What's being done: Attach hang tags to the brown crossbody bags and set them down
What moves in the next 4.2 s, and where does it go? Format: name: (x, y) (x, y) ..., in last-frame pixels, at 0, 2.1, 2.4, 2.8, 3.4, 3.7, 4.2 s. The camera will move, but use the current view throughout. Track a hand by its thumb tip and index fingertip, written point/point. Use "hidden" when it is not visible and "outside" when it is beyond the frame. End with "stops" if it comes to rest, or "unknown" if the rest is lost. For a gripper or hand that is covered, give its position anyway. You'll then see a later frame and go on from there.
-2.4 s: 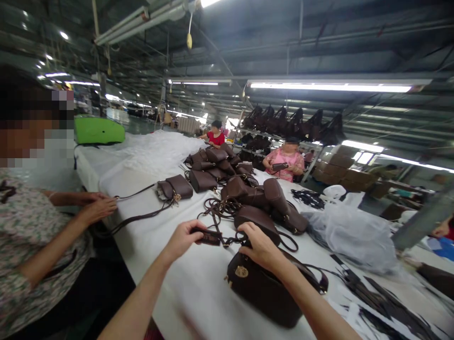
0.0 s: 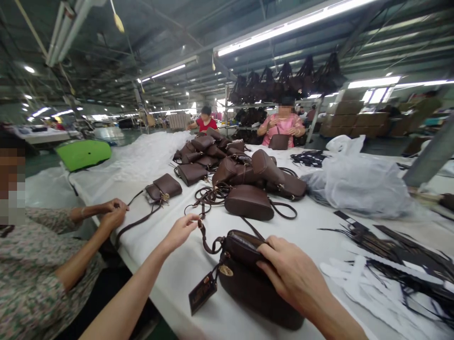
brown crossbody bag: (257, 281) (264, 272) (247, 257) (216, 257) (227, 242) (235, 246) (221, 241)
left hand: (198, 224)/(198, 217) (209, 229)/(216, 238) (190, 200)/(192, 201) (196, 178)/(209, 198) (197, 167)/(201, 182) (182, 166)/(187, 177) (213, 161)/(223, 166)

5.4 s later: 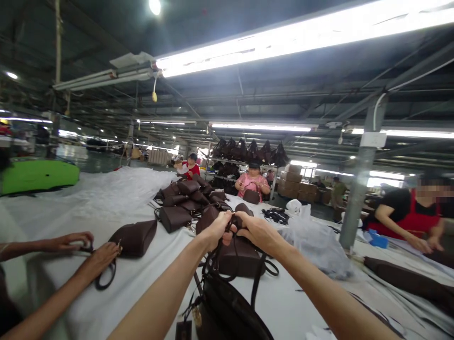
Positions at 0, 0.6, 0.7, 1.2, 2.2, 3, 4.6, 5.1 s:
brown crossbody bag: (231, 314) (230, 310) (228, 308) (229, 301) (232, 311) (237, 319) hidden (237, 313)
black hang tag: (184, 331) (184, 329) (184, 327) (183, 328) (182, 332) outside hidden (191, 339)
left hand: (230, 208)/(232, 219) (243, 232)/(240, 232) (239, 237)/(234, 235) (233, 225)/(229, 234) (244, 251)/(236, 247) (240, 268)/(227, 258) unknown
right hand: (241, 231)/(234, 218) (239, 223)/(235, 224) (237, 223)/(235, 222) (248, 229)/(249, 236) (243, 240)/(244, 239) (252, 260)/(241, 220) outside (355, 329)/outside

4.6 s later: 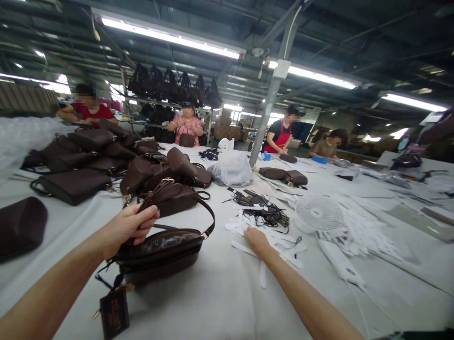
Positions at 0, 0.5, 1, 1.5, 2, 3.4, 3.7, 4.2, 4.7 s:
brown crossbody bag: hidden (156, 261) (158, 260) (156, 261) (148, 272) (138, 275) (152, 261) (150, 260) (156, 269)
black hang tag: hidden (104, 314) (105, 326) (103, 324) outside hidden hidden hidden hidden
white tie strip: (247, 230) (253, 225) (233, 242) (246, 221) (205, 256) (174, 223) (150, 219) (158, 211) (159, 217)
right hand: (242, 239)/(243, 234) (249, 214)/(249, 221) (231, 244)/(237, 247) (242, 220)/(242, 226) (205, 263)/(198, 259) (167, 221)/(171, 232) (147, 221)/(154, 216) (149, 205)/(156, 211) (157, 239)/(152, 222)

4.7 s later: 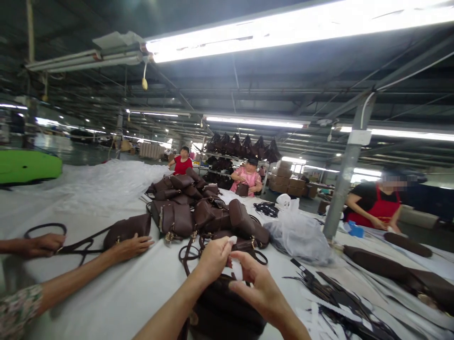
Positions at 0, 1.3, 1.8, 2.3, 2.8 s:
black hang tag: hidden hidden (180, 339) (177, 329) (179, 314)
white tie strip: (234, 259) (240, 258) (242, 231) (233, 241) (237, 255)
left hand: (231, 240)/(230, 253) (233, 253)/(236, 256) (240, 259)/(249, 245) (228, 259)/(240, 237) (233, 292)/(235, 292)
right hand: (233, 279)/(229, 261) (237, 245)/(236, 252) (243, 216)/(242, 221) (232, 263)/(229, 246) (236, 263)/(243, 268)

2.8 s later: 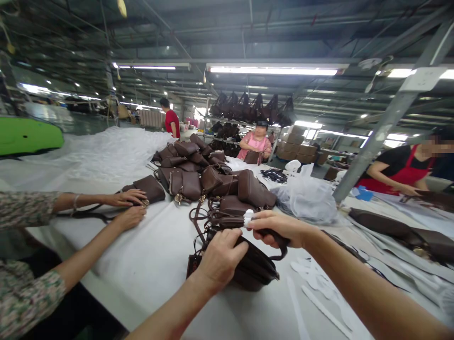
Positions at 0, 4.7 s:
black hang tag: (192, 267) (203, 272)
left hand: (243, 250)/(245, 250) (234, 227)/(239, 226)
right hand: (247, 227)/(254, 230) (242, 237)/(242, 238)

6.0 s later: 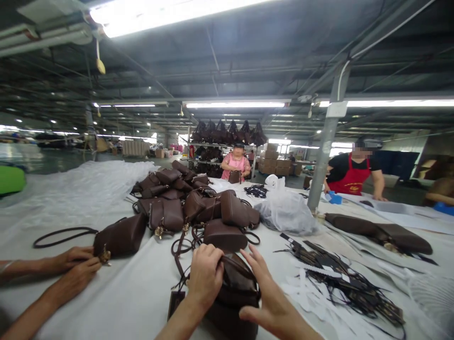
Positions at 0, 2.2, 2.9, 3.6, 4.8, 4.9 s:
brown crossbody bag: (228, 297) hidden (253, 332) (255, 322) (267, 323) (267, 320)
black hang tag: (175, 305) hidden hidden outside outside outside

